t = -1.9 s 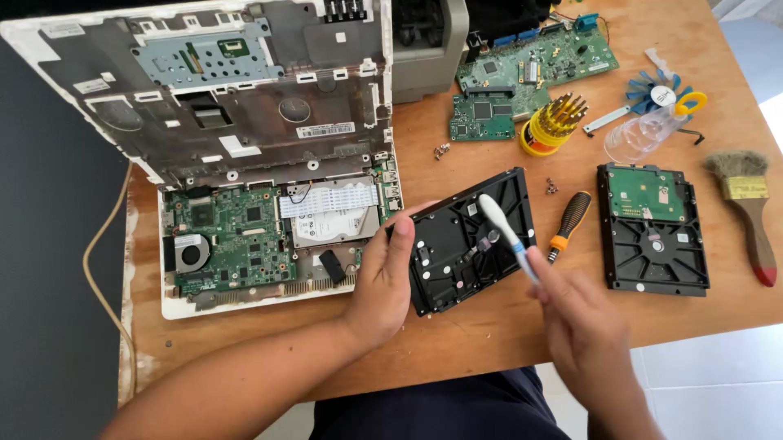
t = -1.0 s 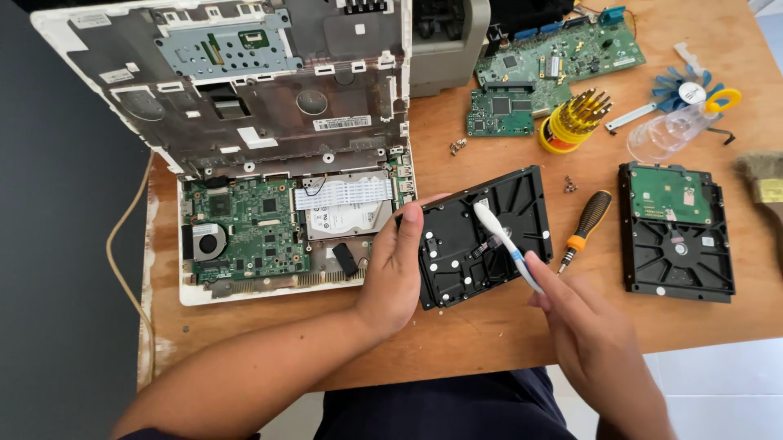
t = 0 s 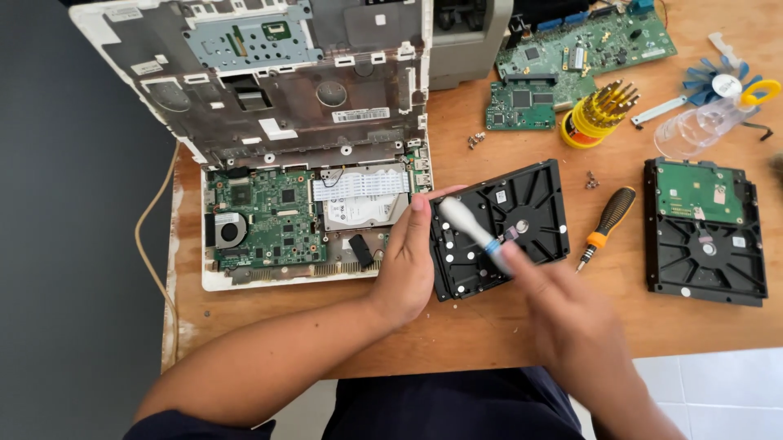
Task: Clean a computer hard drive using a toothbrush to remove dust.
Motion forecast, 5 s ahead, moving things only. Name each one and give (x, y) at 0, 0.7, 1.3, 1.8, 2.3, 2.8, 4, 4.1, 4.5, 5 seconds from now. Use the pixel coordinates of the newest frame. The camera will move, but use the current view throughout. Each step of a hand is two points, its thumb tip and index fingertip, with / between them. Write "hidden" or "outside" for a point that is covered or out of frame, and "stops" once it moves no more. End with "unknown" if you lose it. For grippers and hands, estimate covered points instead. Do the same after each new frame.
black hard drive without circuit board: (498, 230) (495, 212) (484, 194) (486, 196) (476, 194) (475, 196) (479, 203) (479, 202) (481, 204) (479, 211)
white and blue toothbrush: (487, 242) (478, 266) (462, 273) (462, 263) (522, 270) (467, 294) (542, 259) (566, 251) (559, 258) (568, 256)
left hand: (417, 198)/(464, 189) (409, 186)/(455, 175) (395, 178)/(454, 168) (392, 182)/(450, 171) (370, 184)/(439, 169) (375, 180)/(438, 172) (375, 184)/(436, 176) (374, 185)/(428, 174) (376, 184)/(427, 174) (377, 186)/(434, 180)
right hand: (528, 293)/(510, 250) (537, 322)/(503, 278) (532, 327)/(493, 286) (529, 321)/(489, 271) (571, 325)/(550, 284) (525, 347)/(492, 297) (595, 322)/(570, 269) (608, 307)/(592, 262) (610, 310)/(590, 267) (616, 320)/(592, 265)

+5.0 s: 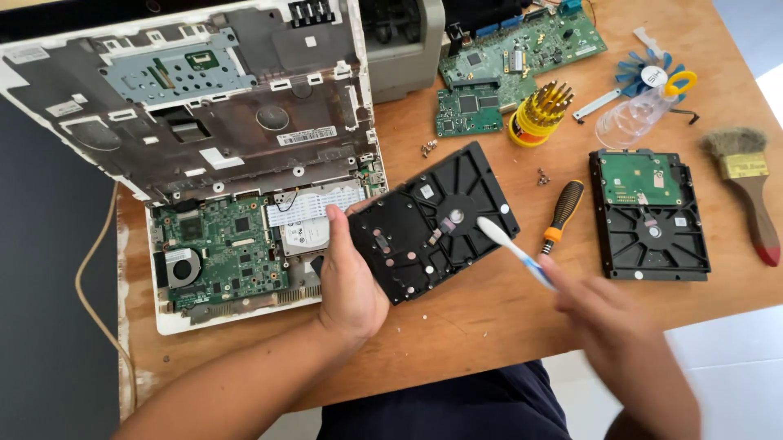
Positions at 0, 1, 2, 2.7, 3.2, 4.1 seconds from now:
black hard drive without circuit board: (431, 224) (436, 226) (439, 228) (442, 234) (445, 237) (440, 233)
white and blue toothbrush: (522, 257) (537, 245) (552, 248) (579, 250) (536, 225) (492, 232)
left hand: (326, 210)/(384, 197) (336, 208)/(384, 198) (333, 209)/(386, 199) (337, 212)/(391, 202) (340, 214)/(394, 210) (344, 211)/(393, 198)
right hand: (574, 314)/(545, 263) (581, 300)/(558, 255) (591, 298)/(573, 252) (616, 301)/(601, 252) (567, 277)/(558, 235) (527, 284)/(512, 242)

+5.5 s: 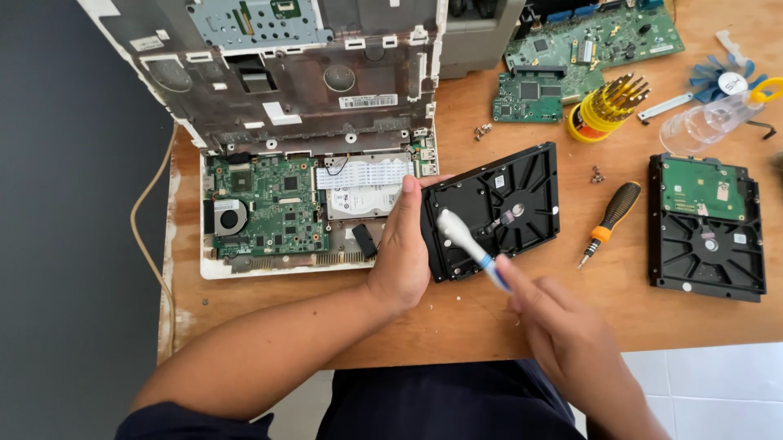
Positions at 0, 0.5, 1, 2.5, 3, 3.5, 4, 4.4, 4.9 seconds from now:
white and blue toothbrush: (481, 257) (486, 236) (493, 240) (506, 302) (516, 299) (533, 276) (552, 275) (549, 269) (567, 259)
left hand: (403, 181)/(452, 179) (394, 180)/(452, 179) (395, 181)/(455, 180) (400, 180)/(462, 180) (402, 182)/(452, 180) (403, 181)/(450, 177) (403, 181)/(450, 177) (415, 180)/(470, 178) (416, 183)/(452, 177)
right hand: (526, 307)/(502, 264) (528, 277)/(512, 242) (539, 284)/(519, 243) (568, 337)/(529, 298) (577, 341)/(541, 300) (592, 325)/(559, 277) (601, 328)/(575, 273) (590, 321)/(569, 268) (611, 313)/(589, 262)

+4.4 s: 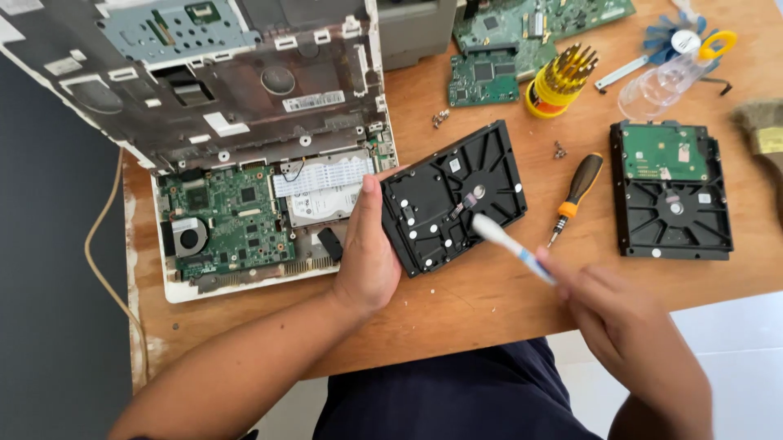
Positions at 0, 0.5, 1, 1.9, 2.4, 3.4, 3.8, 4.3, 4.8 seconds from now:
white and blue toothbrush: (520, 252) (536, 240) (566, 239) (551, 207) (536, 174) (507, 193) (490, 207) (463, 226) (509, 175)
left hand: (370, 177)/(427, 169) (373, 179)/(411, 168) stops
right hand: (564, 300)/(539, 249) (584, 290)/(558, 241) (620, 290)/(595, 239) (592, 258)/(572, 210) (579, 226)/(562, 179) (543, 250)/(527, 202) (529, 263)/(508, 215) (519, 275)/(484, 228) (540, 230)/(533, 184)

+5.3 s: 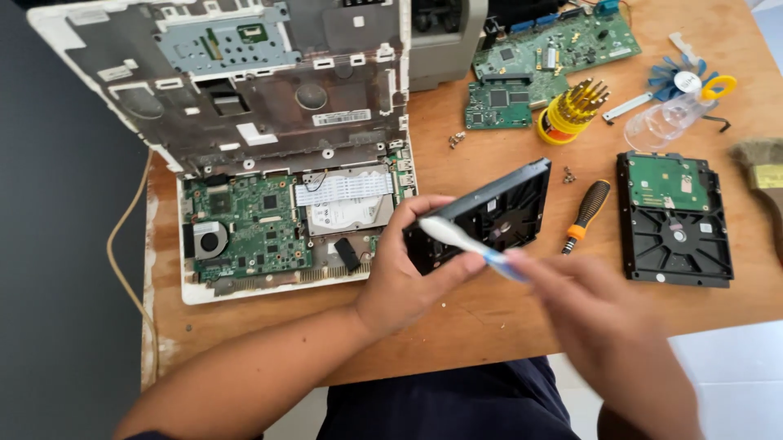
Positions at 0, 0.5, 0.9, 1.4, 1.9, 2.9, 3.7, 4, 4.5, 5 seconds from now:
black hard drive without circuit board: (480, 222) (497, 239) (496, 240) (499, 240) (483, 233) (472, 214) (494, 256) (483, 235) (481, 232) (478, 231)
white and blue toothbrush: (480, 249) (587, 225) (573, 241) (500, 280) (580, 212) (584, 230) (571, 205) (585, 216) (587, 204) (597, 213)
left hand: (477, 258)/(451, 207) (481, 262)/(469, 229) (479, 262)/(473, 227) (477, 265)/(482, 230) (472, 250)/(464, 213) (441, 211)/(422, 188) (450, 227)/(446, 206) (443, 211)/(451, 198) (439, 206)/(450, 200) (436, 207)/(446, 197)
right hand: (541, 299)/(513, 259) (641, 299)/(624, 248) (642, 323)/(611, 269) (573, 347)/(535, 303) (619, 277)/(606, 232) (620, 294)/(609, 252) (595, 265)/(587, 219) (598, 275)/(601, 229) (600, 265)/(603, 218) (609, 277)/(616, 231)

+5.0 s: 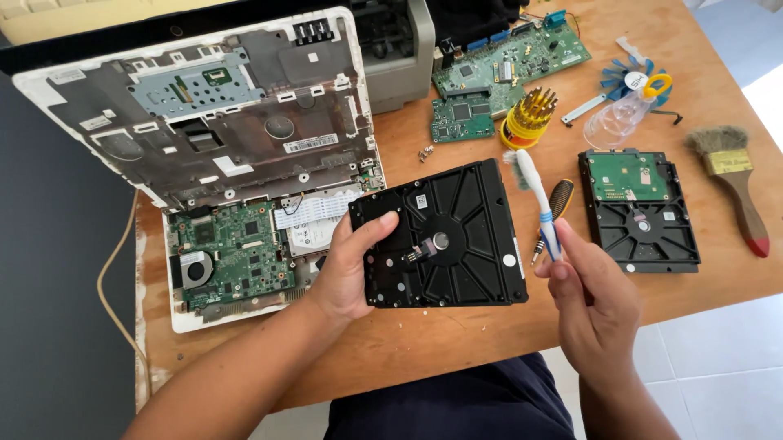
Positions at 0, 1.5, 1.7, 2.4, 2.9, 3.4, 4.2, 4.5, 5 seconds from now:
black hard drive without circuit board: (437, 237) (434, 234) (434, 232) (429, 229) (408, 211) (412, 212) (402, 208) stops
white and blue toothbrush: (543, 209) (538, 214) (557, 208) (553, 213) (561, 257) (540, 245) (511, 248) (523, 250) (520, 250)
left hand: (394, 219)/(405, 208) (393, 217)/(394, 203) (392, 215)/(386, 200) (389, 213)/(387, 199) (368, 202)/(371, 192) (372, 205)/(358, 192) (371, 204)/(350, 195) stops
right hand: (561, 268)/(562, 224) (571, 273)/(563, 231) (587, 266)/(582, 224) (584, 267)/(576, 226) (602, 307)/(589, 268) (576, 291)/(568, 256) (549, 296)/(536, 264) (572, 300)/(550, 265) (570, 294)/(548, 266)

